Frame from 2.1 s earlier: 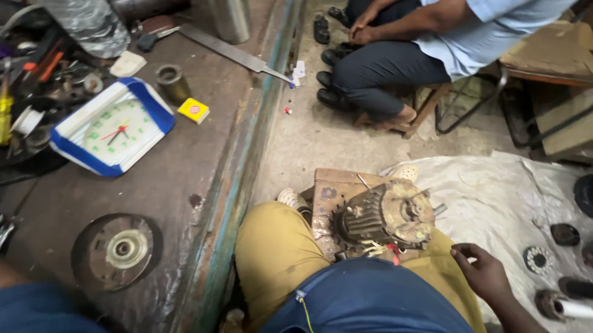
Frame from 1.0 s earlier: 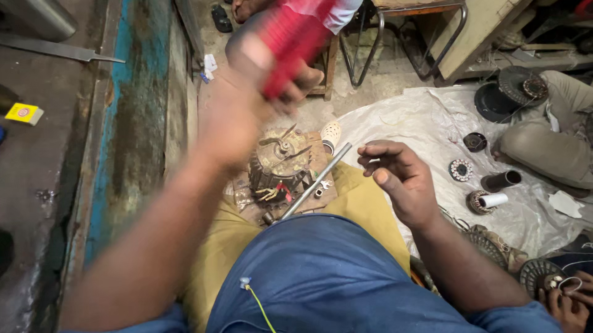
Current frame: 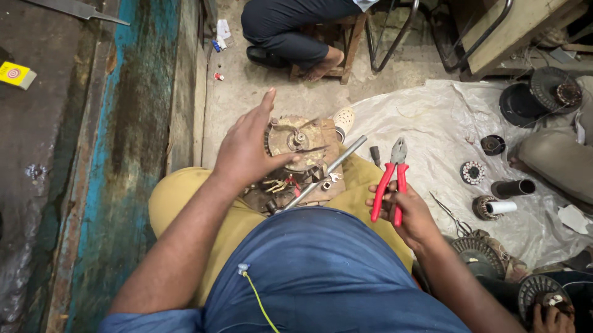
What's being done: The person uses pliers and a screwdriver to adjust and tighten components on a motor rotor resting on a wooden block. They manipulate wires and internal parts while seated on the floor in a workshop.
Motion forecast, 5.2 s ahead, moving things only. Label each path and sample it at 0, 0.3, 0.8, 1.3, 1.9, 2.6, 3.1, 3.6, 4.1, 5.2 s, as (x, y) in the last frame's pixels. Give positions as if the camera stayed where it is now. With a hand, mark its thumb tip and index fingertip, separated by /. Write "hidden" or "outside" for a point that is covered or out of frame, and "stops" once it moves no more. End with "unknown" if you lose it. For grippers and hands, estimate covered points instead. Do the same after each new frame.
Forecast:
red-handled pliers: (393, 178) (386, 186) (365, 175) (358, 155) (356, 153) (356, 154) (354, 154) (370, 150) (370, 148) (373, 161)
rusty electric motor with fan: (291, 153) (291, 155) (295, 152) (302, 148) (304, 146) (303, 147) (303, 148) (302, 145) stops
left hand: (297, 158)/(270, 86) (283, 149)/(269, 105) (292, 157)/(284, 116) (303, 156)/(291, 113) (307, 154)/(293, 113) (307, 154)/(293, 127) (309, 154)/(288, 132) (302, 150)/(287, 112) (287, 140)/(281, 115) (316, 159)/(295, 97)
right hand: (389, 195)/(387, 188) (387, 215)/(383, 200) (383, 209)/(369, 181) (377, 189)/(363, 158) (376, 182)/(364, 156) (375, 178)/(372, 165) (371, 178)/(367, 166) (385, 180)/(375, 153) (385, 179)/(375, 151) (382, 188)/(377, 163)

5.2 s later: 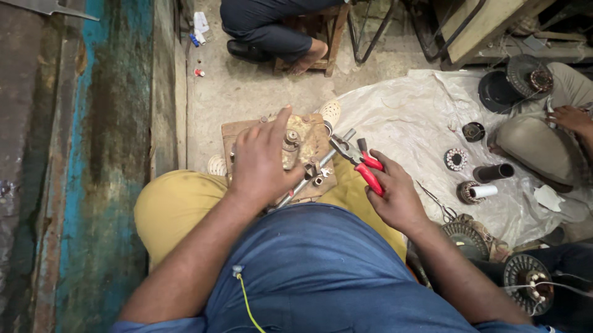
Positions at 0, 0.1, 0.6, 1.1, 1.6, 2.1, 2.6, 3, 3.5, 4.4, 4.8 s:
red-handled pliers: (359, 163) (361, 164) (357, 172) (343, 173) (332, 170) stops
left hand: (304, 163)/(282, 102) (294, 164)/(278, 101) (271, 153)/(269, 100) (275, 146)/(278, 119) (278, 146)/(278, 117) (305, 114)/(301, 105) (301, 111)/(299, 112) (301, 111)/(297, 114) stops
right hand: (369, 190)/(364, 165) (370, 191)/(364, 167) (371, 198)/(361, 176) (361, 202)/(347, 178) (349, 192)/(341, 173) (339, 194)/(344, 183) (339, 197)/(344, 185) (338, 196)/(339, 181) (339, 195)/(339, 178) (340, 197)/(340, 177) (341, 193)/(345, 177)

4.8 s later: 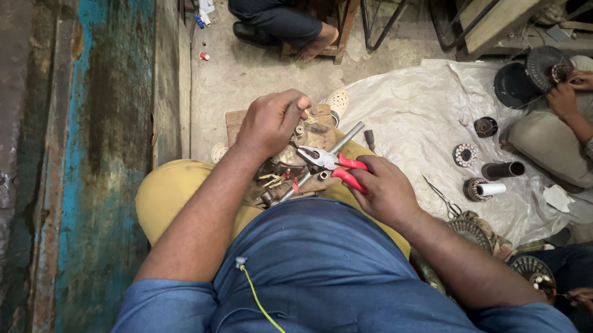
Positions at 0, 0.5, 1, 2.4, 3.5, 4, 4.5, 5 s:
red-handled pliers: (335, 164) (336, 161) (378, 170) (361, 181) (338, 163) stops
left hand: (308, 99)/(304, 107) (297, 95)/(297, 87) (254, 122)/(251, 96) (264, 129)/(267, 102) (269, 128)/(268, 114) (268, 130)/(268, 118) stops
right hand: (348, 186)/(352, 170) (351, 186)/(346, 164) (373, 199)/(379, 178) (364, 207)/(366, 186) (349, 186)/(351, 168) (347, 187)/(359, 176) (347, 188)/(357, 176) (349, 190)/(351, 170)

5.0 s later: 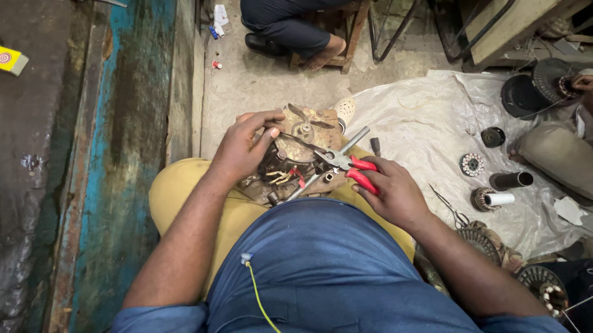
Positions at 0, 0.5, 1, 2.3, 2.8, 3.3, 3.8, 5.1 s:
red-handled pliers: (348, 166) (366, 178) (364, 176) (356, 145) (350, 142) (351, 145) (351, 143) (356, 138)
left hand: (275, 132)/(279, 116) (275, 130)/(280, 113) (283, 140)/(286, 113) (308, 150)/(303, 88) (309, 150)/(301, 87) (311, 152)/(300, 88) (309, 152)/(304, 102) (311, 147)/(306, 109)
right hand: (356, 191)/(357, 172) (366, 203)/(370, 184) (364, 201)/(368, 183) (359, 172)/(362, 148) (356, 168)/(359, 148) (355, 168)/(366, 155) (363, 163)/(370, 136) (372, 153)/(378, 139)

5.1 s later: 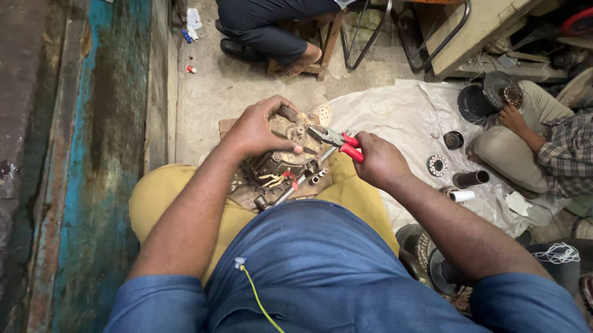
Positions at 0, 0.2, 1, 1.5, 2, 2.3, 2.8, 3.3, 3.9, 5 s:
red-handled pliers: (339, 142) (339, 141) (340, 139) (352, 166) (348, 182) (344, 176) (343, 188) (346, 193) (345, 192) (344, 188)
rusty electric motor with fan: (284, 148) (284, 147) (284, 145) (281, 151) (274, 155) (274, 152) (277, 150) (282, 154) (286, 152) (285, 150)
left hand: (298, 151)/(292, 114) (299, 150)/(292, 114) (299, 147)/(293, 112) (289, 155)/(287, 115) (281, 159)/(278, 119) (280, 157)/(278, 117) (285, 155)/(280, 115) (279, 147)/(275, 119) (252, 148)/(262, 102) (200, 130)/(221, 121)
right hand: (354, 156)/(359, 143) (355, 154)/(359, 142) (347, 152)/(357, 135) (350, 181)/(358, 158) (347, 197)/(348, 176) (343, 193)/(344, 176) (339, 203)/(337, 194) (342, 195)/(336, 197) (343, 196)/(338, 200) (341, 191)/(335, 192)

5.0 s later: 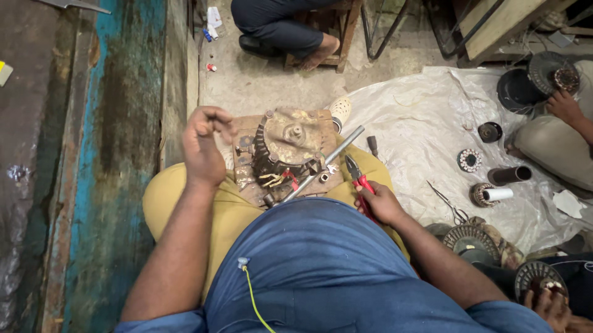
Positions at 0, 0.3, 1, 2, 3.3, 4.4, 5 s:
left hand: (202, 128)/(228, 117) (247, 137)/(258, 102) (277, 161)/(269, 116) (281, 154)/(273, 100) (263, 145)/(263, 105) (283, 150)/(270, 111) (284, 158)/(265, 98)

